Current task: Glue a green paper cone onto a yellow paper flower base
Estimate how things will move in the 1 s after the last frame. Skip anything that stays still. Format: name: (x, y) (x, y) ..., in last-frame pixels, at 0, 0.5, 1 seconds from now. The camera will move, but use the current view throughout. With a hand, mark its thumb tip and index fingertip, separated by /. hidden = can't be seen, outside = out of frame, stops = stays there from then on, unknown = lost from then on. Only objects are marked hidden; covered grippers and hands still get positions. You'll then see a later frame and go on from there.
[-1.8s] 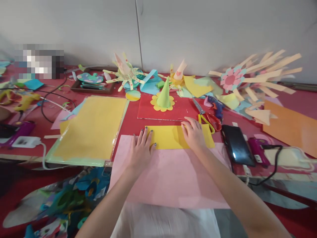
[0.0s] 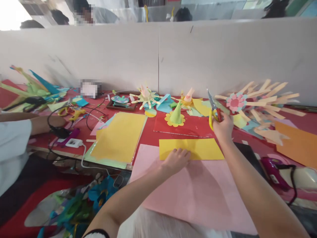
folded yellow paper strip: (191, 149) (174, 128) (174, 126)
scissors with yellow and red handles: (213, 110) (226, 113) (217, 117)
left hand: (187, 160)/(188, 153) (165, 130)/(169, 128) (166, 136)/(174, 134)
right hand: (212, 117)/(216, 113) (217, 114)/(223, 118) (200, 120)/(208, 121)

